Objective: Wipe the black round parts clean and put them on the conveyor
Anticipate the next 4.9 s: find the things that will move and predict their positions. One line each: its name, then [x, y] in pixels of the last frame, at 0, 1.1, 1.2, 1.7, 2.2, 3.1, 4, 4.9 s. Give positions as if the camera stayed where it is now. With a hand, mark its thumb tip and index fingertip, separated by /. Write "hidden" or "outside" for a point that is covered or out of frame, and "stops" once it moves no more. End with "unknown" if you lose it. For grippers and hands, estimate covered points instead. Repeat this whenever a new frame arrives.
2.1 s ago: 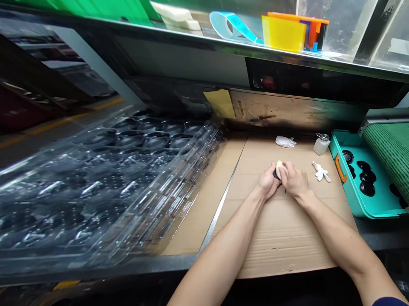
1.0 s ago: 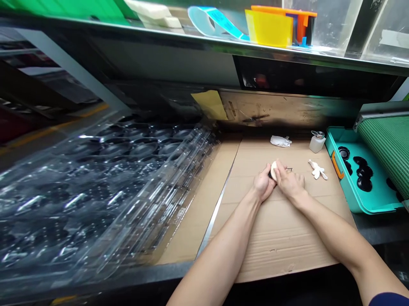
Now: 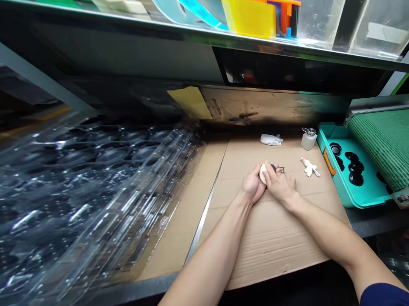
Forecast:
black round plastic part: [272, 169] [264, 167] [266, 168] [266, 168] [270, 170] [268, 171] stops
white half-round sponge: [263, 173] [271, 176] [271, 173] [275, 180] [279, 173] [276, 168] hidden [297, 159]
small white wiping cloth: [310, 167] [310, 167] [310, 167] [310, 167] [310, 167] [310, 167] [289, 161] [265, 173]
right hand: [268, 168]/[273, 154] [271, 168]/[274, 168] [270, 167]/[272, 168] [273, 173]/[275, 174] [275, 169]/[277, 171] [279, 163]/[279, 164] [288, 160]/[287, 158] [271, 173]/[270, 176]

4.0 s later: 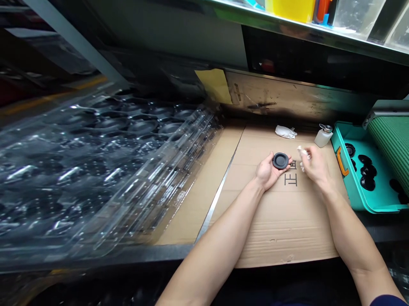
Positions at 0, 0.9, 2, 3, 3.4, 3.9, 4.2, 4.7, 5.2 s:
black round plastic part: [280, 161] [280, 161] [280, 161] [271, 159] [275, 159] [279, 163] [280, 159] [279, 157] [281, 163]
small white wiping cloth: [303, 156] [278, 165] [296, 155] [309, 178] [303, 151] [332, 126] [329, 126] [314, 125] [292, 161]
left hand: [273, 152]/[284, 154] [280, 154]/[285, 158] [273, 153]/[284, 154] [261, 151]/[279, 152] [264, 145]/[275, 154] [274, 153]/[279, 154] [276, 152]/[282, 149] [271, 149]/[283, 150] [273, 148]/[287, 158]
right hand: [301, 156]/[301, 154] [283, 166]/[282, 169] [296, 157]/[295, 158] [304, 166]/[311, 170] [304, 153]/[299, 153] [336, 127]/[334, 126] [332, 127]/[331, 127] [317, 126]/[316, 128] [288, 159]/[288, 161]

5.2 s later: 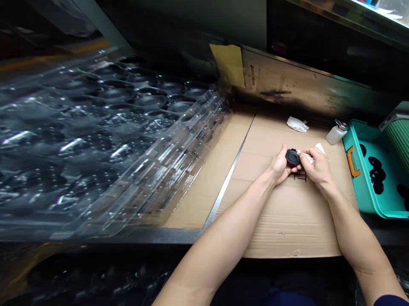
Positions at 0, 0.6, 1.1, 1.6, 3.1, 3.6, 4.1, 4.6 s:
black round plastic part: [293, 157] [293, 159] [292, 157] [292, 157] [293, 157] [291, 158] [295, 165] [296, 167]
small white wiping cloth: [307, 157] [300, 156] [298, 159] [300, 155] [319, 148] [312, 153] [302, 160] [299, 157]
left hand: [286, 141]/[300, 154] [290, 148]/[297, 149] [291, 150]/[298, 147] [291, 150]/[299, 147] [287, 144]/[298, 151] [285, 143]/[300, 154] [295, 147]/[300, 165] [297, 150]/[300, 170]
right hand: [301, 155]/[300, 157] [296, 153]/[293, 155] [296, 152]/[294, 155] [296, 153]/[294, 156] [321, 144]/[318, 148] [308, 152]/[306, 150] [300, 160]/[298, 159] [300, 161]/[299, 162]

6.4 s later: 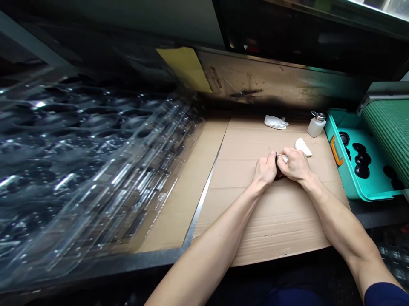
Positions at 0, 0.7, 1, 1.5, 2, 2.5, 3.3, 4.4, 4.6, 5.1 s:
black round plastic part: [278, 166] [279, 165] [265, 154] [265, 154] [275, 157] [272, 157] [271, 156] [266, 152] stops
small white wiping cloth: [283, 158] [285, 157] [294, 149] [284, 144] [287, 150] [280, 154] [272, 153] [290, 140] [293, 141] [290, 144]
left hand: [274, 149]/[282, 166] [276, 148]/[281, 165] [258, 148]/[272, 147] [256, 146]/[271, 147] [268, 141]/[278, 152] [268, 143]/[279, 147] [265, 145]/[278, 146] [255, 143]/[268, 143] [252, 140]/[267, 144] [251, 140]/[268, 146]
right hand: [280, 155]/[279, 157] [281, 155]/[281, 158] [288, 147]/[288, 148] [287, 144]/[283, 143] [286, 150]/[284, 151] [279, 154]/[276, 154] [275, 157]/[271, 158] [294, 142]/[291, 143] [293, 142]/[293, 142] [290, 145]/[287, 144]

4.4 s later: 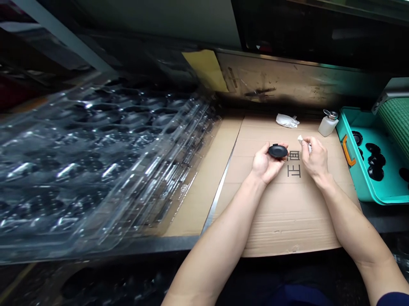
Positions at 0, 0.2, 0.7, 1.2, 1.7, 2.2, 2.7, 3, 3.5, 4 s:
black round plastic part: [277, 151] [275, 150] [275, 150] [285, 158] [286, 162] [286, 161] [276, 155] [277, 152] [280, 154] [285, 153]
small white wiping cloth: [302, 140] [304, 141] [301, 144] [295, 154] [289, 151] [291, 152] [302, 151] [321, 140] [332, 142] [331, 142]
left hand: [268, 142]/[280, 142] [265, 139]/[279, 143] [264, 139]/[280, 145] [276, 139]/[288, 153] [283, 143]/[287, 161] [282, 142]/[289, 159] [268, 137]/[283, 146] [270, 143]/[286, 143] [275, 144]/[285, 149] [299, 159]/[279, 140]
right hand: [305, 142]/[303, 143] [305, 142]/[304, 142] [301, 145]/[299, 144] [290, 152]/[288, 152] [289, 153]/[288, 155] [289, 154]/[288, 155] [299, 148]/[296, 147] [319, 137]/[318, 136] [331, 139]/[329, 140] [330, 139]/[328, 140]

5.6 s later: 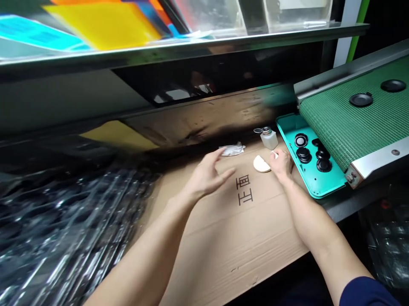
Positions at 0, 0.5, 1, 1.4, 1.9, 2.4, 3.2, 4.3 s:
black round plastic part: [361, 99] [361, 99] [296, 116] [225, 181] [213, 181] [215, 182] [227, 181] [231, 185]
small white wiping cloth: [275, 154] [276, 155] [277, 156] [276, 153] [275, 152] [275, 152] [268, 121] [240, 174]
left hand: [235, 169]/[227, 150] [360, 97]/[350, 92] [301, 111]/[299, 112] [217, 177]/[230, 170] [202, 179]/[218, 171] [202, 177]/[218, 173] [215, 170]/[232, 174] [220, 170]/[238, 182]

